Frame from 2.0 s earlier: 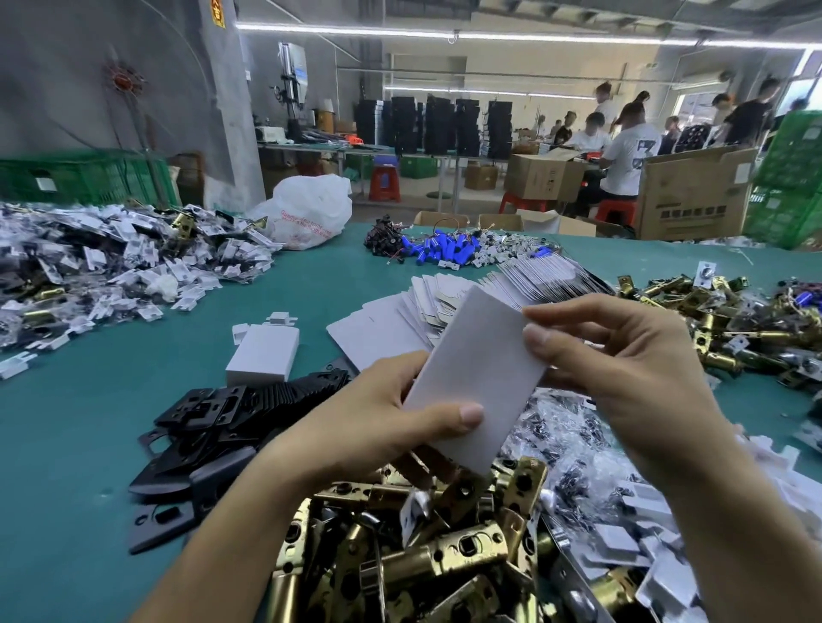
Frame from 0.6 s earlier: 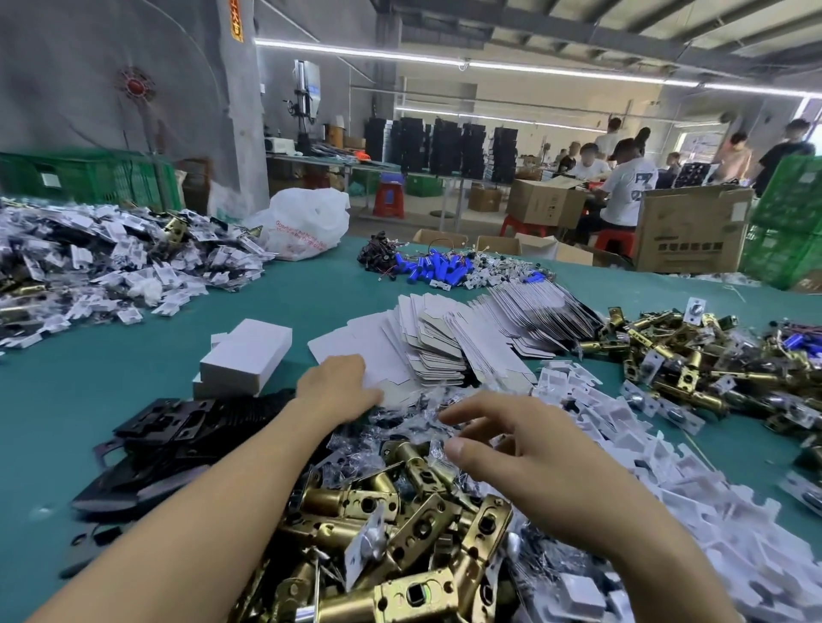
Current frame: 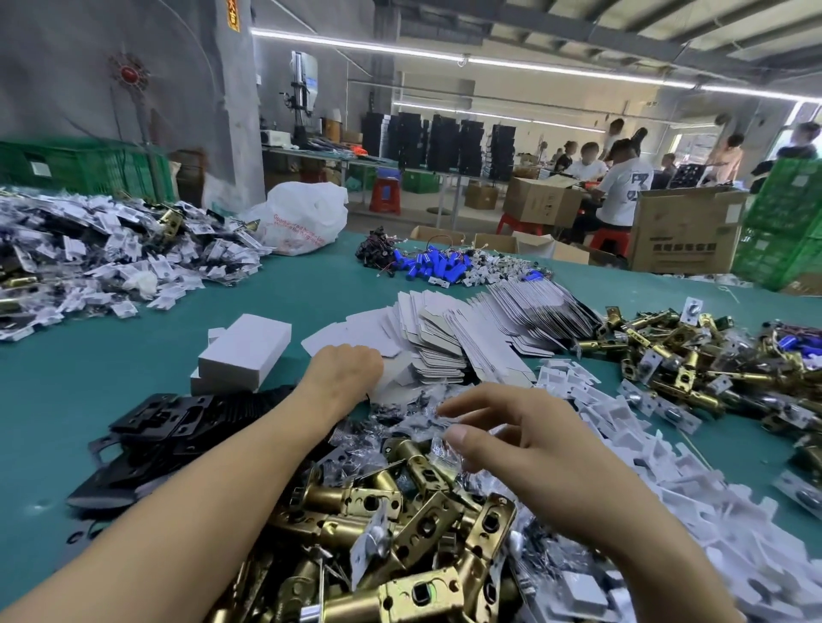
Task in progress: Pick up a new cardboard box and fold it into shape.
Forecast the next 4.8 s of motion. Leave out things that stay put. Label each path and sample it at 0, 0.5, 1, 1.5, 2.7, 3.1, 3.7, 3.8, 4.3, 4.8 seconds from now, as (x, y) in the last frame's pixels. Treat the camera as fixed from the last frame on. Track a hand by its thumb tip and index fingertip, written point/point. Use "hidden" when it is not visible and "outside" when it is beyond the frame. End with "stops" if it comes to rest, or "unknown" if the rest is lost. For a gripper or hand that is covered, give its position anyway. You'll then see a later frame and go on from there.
white cardboard box: (353, 339) (467, 336) (399, 357) (369, 368) (372, 339) (414, 388) (429, 421) (432, 424) (445, 426) (450, 453)
left hand: (350, 360)/(359, 361) (436, 373)/(436, 387) (409, 318)/(387, 317) (378, 299)/(390, 348) (441, 337)/(363, 280) (435, 393)/(446, 336) (442, 364)/(373, 244) (442, 357)/(386, 279) (445, 344)/(435, 321) (480, 386)/(443, 343)
right hand: (446, 428)/(438, 415) (463, 389)/(467, 380) (424, 415)/(431, 437) (413, 401)/(382, 347) (413, 396)/(404, 349) (460, 366)/(477, 283) (477, 376)/(470, 313) (470, 383)/(475, 323) (497, 399)/(504, 330) (507, 360)/(552, 267)

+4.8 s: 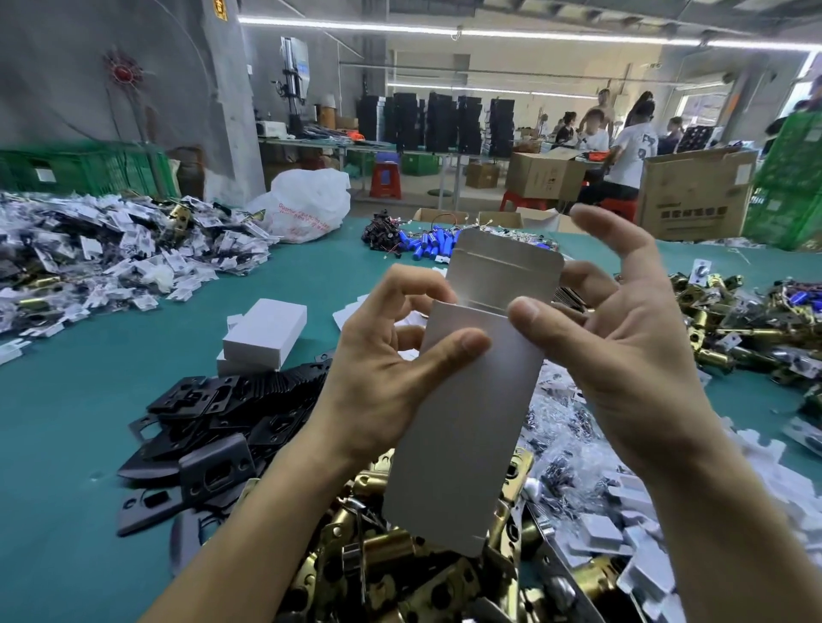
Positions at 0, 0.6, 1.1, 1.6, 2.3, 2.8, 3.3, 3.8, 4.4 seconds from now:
left hand: (495, 334)/(458, 298) (485, 346)/(442, 284) (501, 356)/(466, 266) (494, 345)/(465, 266) (495, 350)/(462, 266) (503, 349)/(449, 281) (504, 348)/(451, 277) (498, 342)/(466, 267) (495, 333)/(456, 287)
right hand: (519, 310)/(558, 223) (507, 303)/(491, 297) (512, 306)/(498, 293) (519, 312)/(500, 285) (526, 301)/(504, 276) (508, 301)/(503, 286) (501, 308)/(497, 294) (509, 314)/(497, 289) (517, 317)/(503, 303)

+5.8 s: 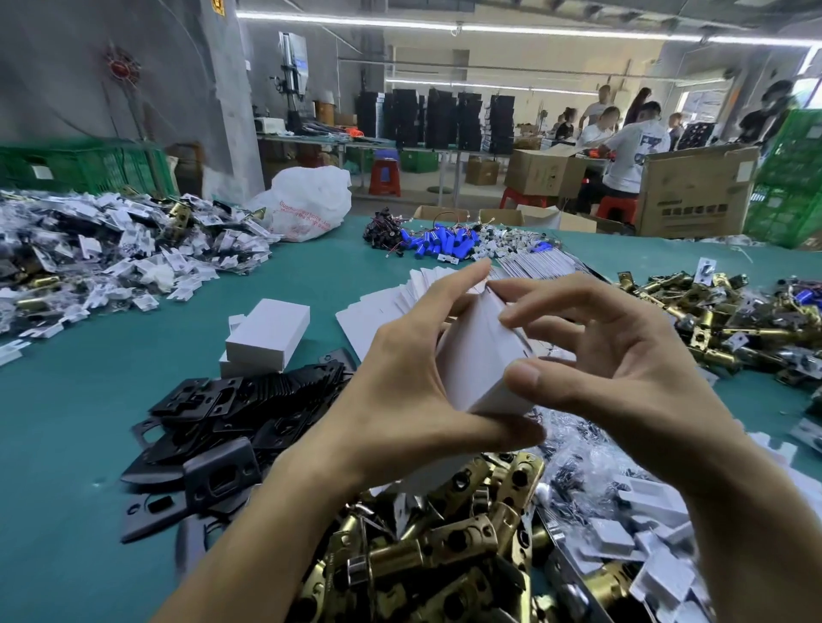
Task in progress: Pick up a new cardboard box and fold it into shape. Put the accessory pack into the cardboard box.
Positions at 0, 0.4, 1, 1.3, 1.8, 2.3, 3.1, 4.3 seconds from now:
white cardboard box: (482, 360) (450, 348) (455, 340) (485, 283) (341, 313) (374, 318) (409, 327) (462, 347)
golden metal latch: hidden hidden hidden (510, 497) (510, 497) (510, 497) (534, 373) hidden
left hand: (537, 435)/(496, 258) (520, 378)/(456, 239) (493, 358)/(459, 279) (467, 278)/(419, 281) (375, 266)/(373, 287) (437, 319)/(357, 286) (463, 367)/(411, 301) (502, 410)/(472, 322)
right hand: (522, 385)/(511, 336) (453, 387)/(448, 302) (452, 354)/(446, 312) (529, 291)/(553, 247) (462, 380)/(454, 362) (485, 457)/(502, 458) (556, 323)/(556, 322) (506, 285)/(491, 326)

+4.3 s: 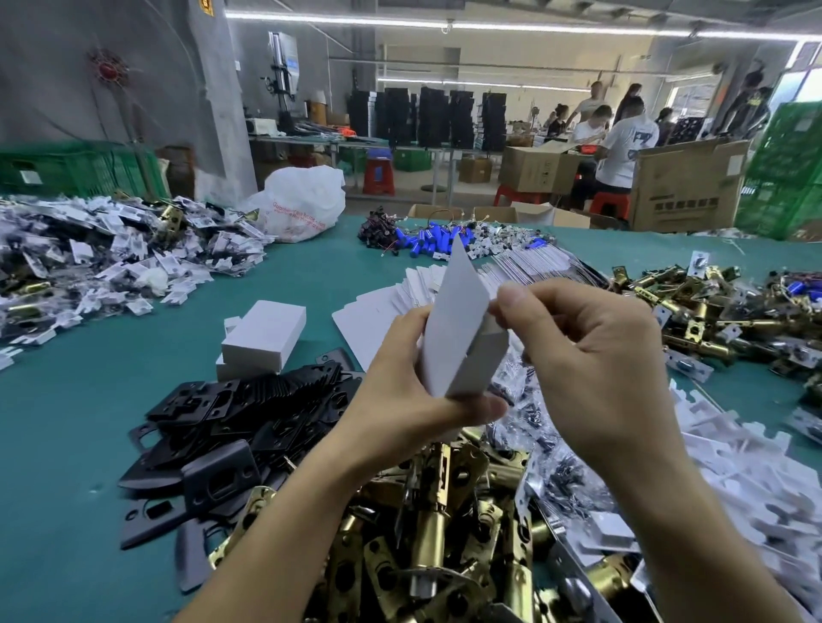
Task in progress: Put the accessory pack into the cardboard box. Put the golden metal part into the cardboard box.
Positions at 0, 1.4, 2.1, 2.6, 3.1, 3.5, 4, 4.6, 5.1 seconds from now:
white cardboard box: (460, 344) (406, 333) (432, 345) (442, 347) (428, 341) (446, 344) (442, 338) (434, 320) (290, 273)
small white plastic part: hidden hidden (605, 320) (499, 217) (431, 230) hidden hidden hidden hidden
left hand: (502, 406)/(470, 319) (414, 314)/(444, 306) (439, 353)/(462, 324) (460, 380)/(465, 338) (458, 394)/(459, 333) (470, 385)/(464, 331) (469, 370)/(447, 321) (451, 331)/(435, 304) (312, 259)/(297, 268)
right hand: (503, 281)/(489, 323) (629, 420)/(619, 400) (603, 322)/(599, 288) (489, 230)/(490, 149) (419, 240)/(400, 217) (451, 286)/(454, 303) (477, 315)/(500, 238) (495, 326)/(478, 298) (376, 376)/(371, 361)

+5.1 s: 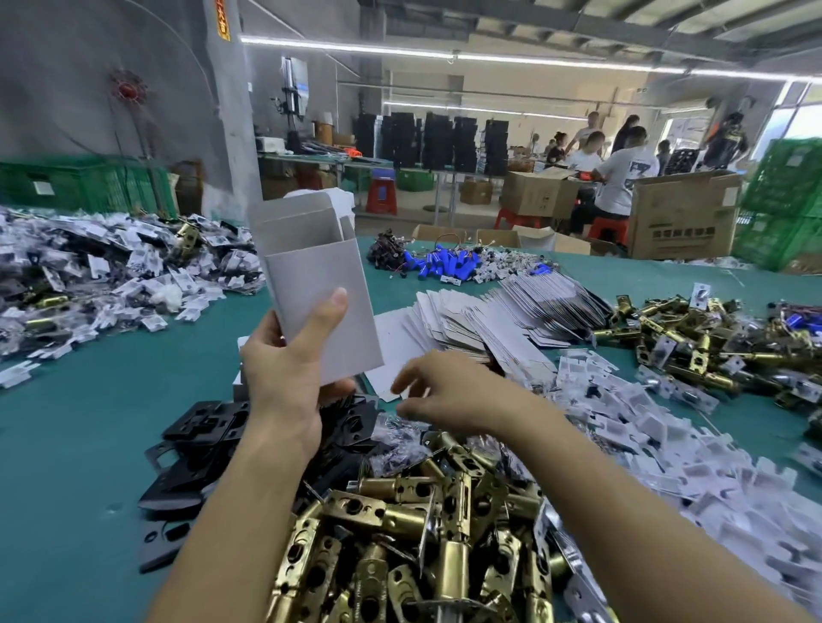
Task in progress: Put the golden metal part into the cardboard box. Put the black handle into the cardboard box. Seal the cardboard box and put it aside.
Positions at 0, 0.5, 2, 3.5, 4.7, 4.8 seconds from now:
white cardboard box: (321, 303) (347, 322) (422, 365) (449, 376) (444, 391) (450, 395)
black metal strike plate: hidden (360, 425) (533, 336) (441, 334) hidden hidden
clear bag of screws: hidden hidden hidden hidden (522, 312) (490, 295)
left hand: (344, 291)/(325, 297) (367, 314)/(357, 307) (444, 367)/(437, 352) (459, 417)/(461, 373) (460, 416)/(454, 381) (462, 421)/(458, 386)
right hand: (394, 402)/(388, 386) (364, 440)/(368, 409) (544, 334)/(542, 279) (458, 329)/(433, 324) (535, 300)/(538, 286) (508, 284)/(509, 271)

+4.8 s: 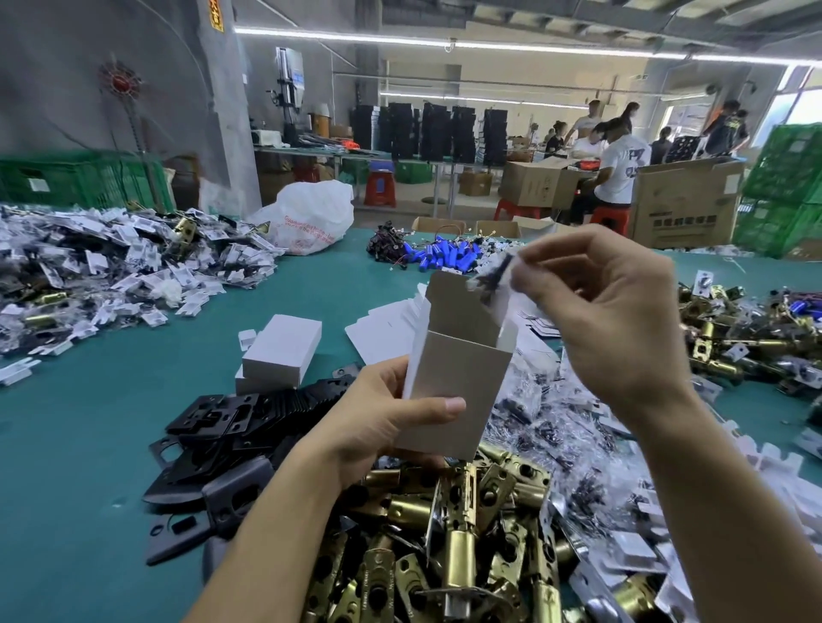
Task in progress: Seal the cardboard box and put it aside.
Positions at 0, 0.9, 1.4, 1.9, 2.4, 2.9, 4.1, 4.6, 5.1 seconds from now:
white cardboard box: (455, 385) (445, 370) (484, 384) (490, 397) (497, 406) (498, 408) (490, 409) (489, 419) (493, 405)
left hand: (467, 410)/(463, 376) (457, 394)/(458, 359) (475, 374)/(491, 349) (491, 358)/(463, 299) (487, 362)/(484, 343) (489, 366)/(474, 333) (459, 333)/(464, 341) (490, 385)/(469, 360) (496, 366)/(489, 325)
right hand: (513, 272)/(515, 258) (441, 375)/(418, 331) (511, 363)/(539, 298) (511, 367)/(518, 334) (538, 358)/(516, 357) (539, 335)/(514, 322) (507, 370)/(491, 335) (504, 381)/(486, 355) (514, 363)/(505, 336)

